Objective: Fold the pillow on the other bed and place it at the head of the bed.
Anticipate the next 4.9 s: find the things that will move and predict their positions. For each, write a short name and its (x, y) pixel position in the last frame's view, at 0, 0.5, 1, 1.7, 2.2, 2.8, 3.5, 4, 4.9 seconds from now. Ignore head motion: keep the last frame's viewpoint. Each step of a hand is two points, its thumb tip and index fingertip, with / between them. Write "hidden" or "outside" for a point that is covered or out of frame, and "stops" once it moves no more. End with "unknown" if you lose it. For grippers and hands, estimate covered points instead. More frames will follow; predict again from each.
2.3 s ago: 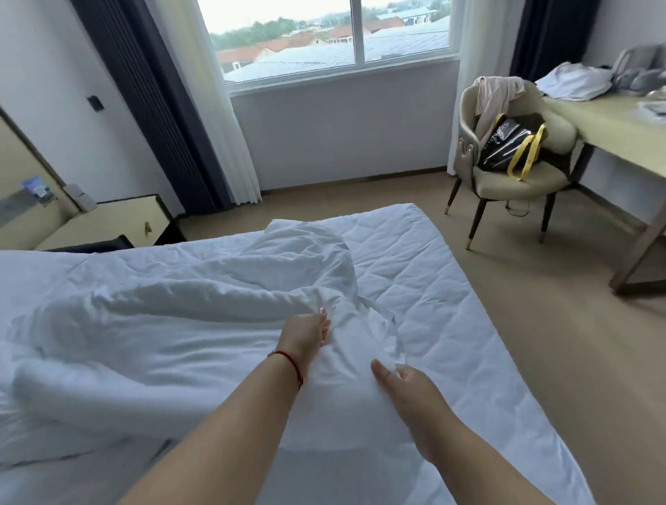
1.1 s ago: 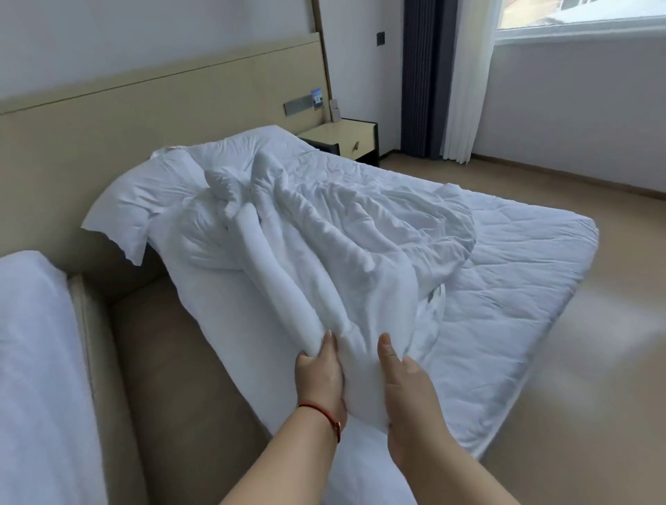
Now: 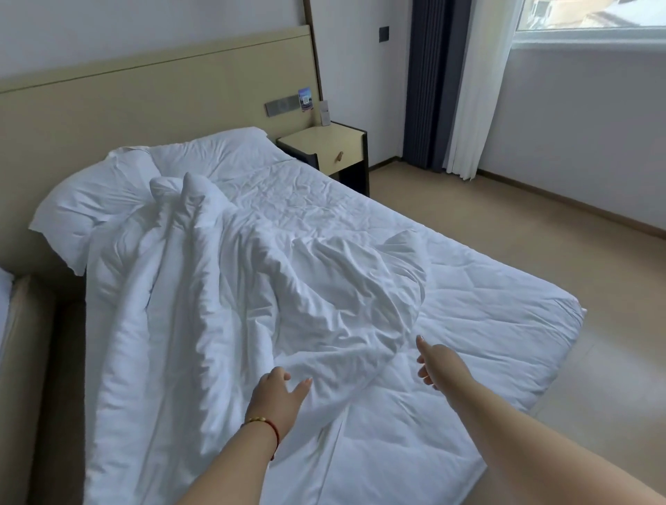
white duvet: (245, 318) (245, 318) (258, 315) (327, 303) (323, 335) (301, 344) (308, 304) stops
left hand: (308, 374)/(291, 373) (381, 319)/(369, 316) (397, 356)/(374, 340) (454, 242)/(457, 258) (406, 279)/(404, 292) (366, 288)/(353, 286) (360, 299)/(342, 302) (276, 455)/(256, 464) outside
right hand: (420, 337)/(418, 364) (415, 254)/(426, 264) (400, 247)/(406, 240) (519, 201)/(536, 208) (470, 251)/(476, 245) (400, 243)/(415, 240) (409, 247)/(407, 241) (339, 358)/(341, 354) outside

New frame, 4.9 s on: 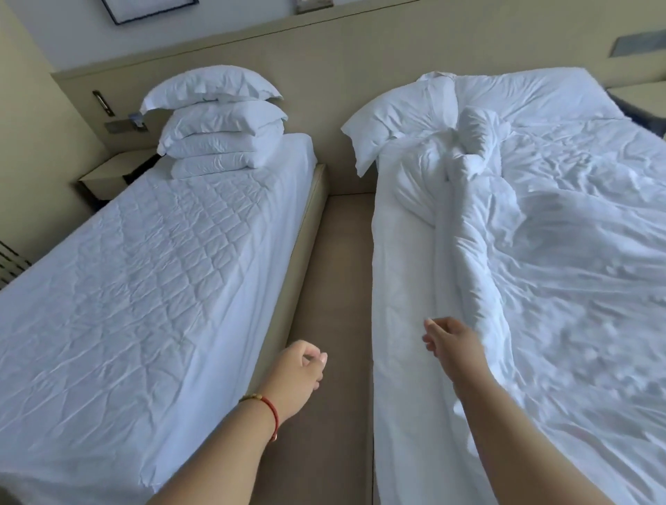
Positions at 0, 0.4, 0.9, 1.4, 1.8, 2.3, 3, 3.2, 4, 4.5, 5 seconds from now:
white duvet: (562, 297) (562, 297) (562, 297) (562, 297) (562, 297) (562, 297) (454, 138) (446, 108) (458, 97) stops
left hand: (319, 350)/(322, 355) (264, 269)/(269, 276) (301, 201)/(303, 209) (346, 150)/(347, 158) (361, 123)/(361, 133) (405, 133)/(400, 145) (446, 121)/(445, 140) (456, 90)/(459, 107) (417, 109)/(418, 118) (457, 77)/(454, 88) (466, 91)/(463, 117)
right hand: (425, 321)/(424, 331) (363, 260)/(360, 271) (371, 211)/(366, 221) (400, 158)/(396, 167) (388, 151)/(393, 157) (389, 167)/(412, 160) (431, 137)/(428, 138) (429, 102)/(425, 103) (482, 77)/(478, 89) (468, 97)/(464, 101) (462, 87)/(454, 102)

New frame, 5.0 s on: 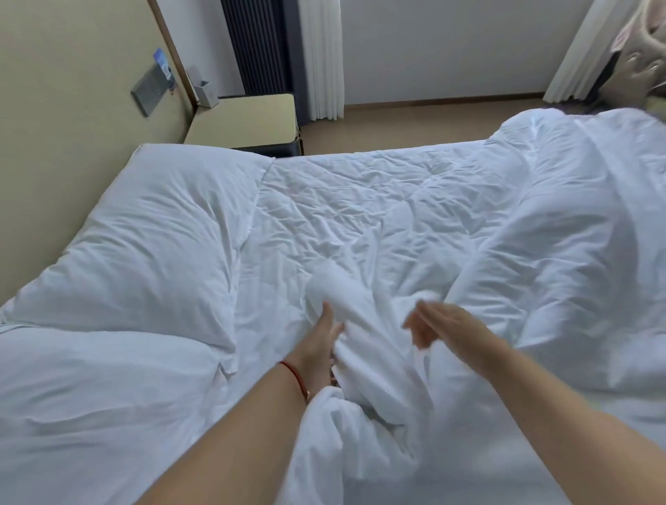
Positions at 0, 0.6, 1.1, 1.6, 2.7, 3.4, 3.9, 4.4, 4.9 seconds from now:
white duvet: (499, 302) (522, 286) (524, 279) (482, 271) (396, 296) (421, 299) (435, 285) (395, 280) (395, 297)
left hand: (327, 291)/(359, 319) (331, 289)/(363, 315) (358, 192)/(359, 197) (321, 153)/(316, 143) (166, 434)/(181, 416) (169, 368)/(155, 399) (224, 369)/(252, 368) (126, 438)/(103, 398) outside
right hand: (407, 293)/(405, 327) (403, 338)/(436, 343) (433, 320)/(425, 304) (388, 311)/(386, 309) (302, 379)/(307, 401) (280, 338)/(276, 357) (347, 316)/(341, 318) (247, 357)/(236, 357) (346, 476)/outside

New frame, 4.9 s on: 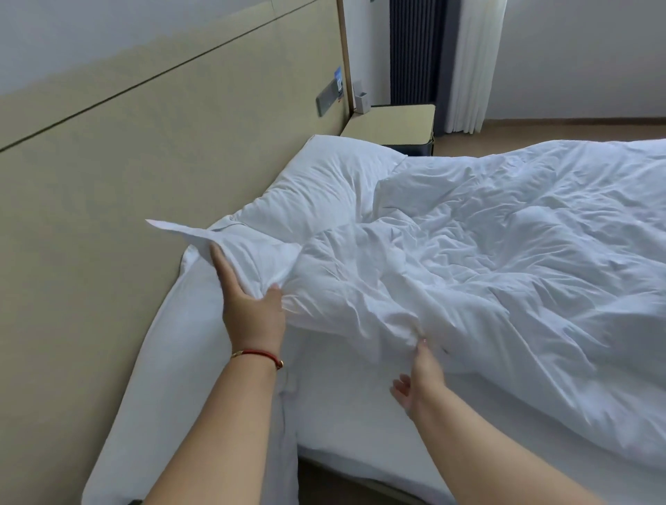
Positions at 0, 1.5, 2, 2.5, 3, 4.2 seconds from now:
white duvet: (489, 271) (572, 268) (526, 257) (497, 262) (460, 287) outside
left hand: (275, 285)/(209, 242) (379, 209)/(377, 198) (347, 310)/(332, 306) (329, 285)/(328, 290) (223, 306)/(217, 326) outside
right hand: (420, 332)/(406, 360) (644, 230)/(634, 263) (450, 308)/(464, 298) (433, 322)/(444, 327) (328, 364)/(346, 375) unknown

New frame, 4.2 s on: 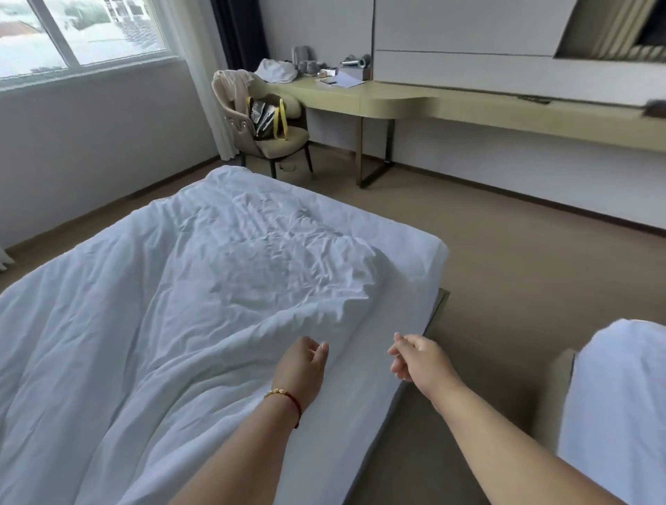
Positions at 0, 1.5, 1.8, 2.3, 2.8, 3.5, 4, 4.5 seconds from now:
white duvet: (193, 318) (259, 254) (273, 254) (336, 216) (320, 198) (277, 211) (272, 209) (267, 208)
left hand: (322, 341)/(319, 356) (343, 241)/(350, 248) (364, 241)/(372, 248) (433, 206)/(438, 211) (408, 200)/(410, 205) (393, 213)/(392, 220) (417, 211)/(413, 218) (382, 202)/(382, 210)
right hand: (397, 333)/(391, 355) (353, 226)/(349, 233) (357, 206)/(353, 214) (416, 155)/(408, 186) (391, 155)/(385, 178) (371, 218)/(363, 225) unknown

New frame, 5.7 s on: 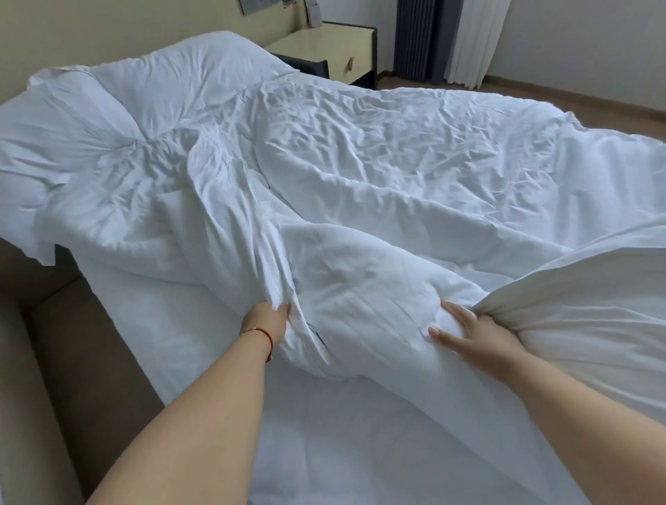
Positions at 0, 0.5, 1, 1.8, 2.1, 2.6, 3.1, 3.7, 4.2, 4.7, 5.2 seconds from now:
white duvet: (390, 239) hidden hidden (310, 250) (310, 250) (310, 250) (640, 74) outside outside outside (321, 57)

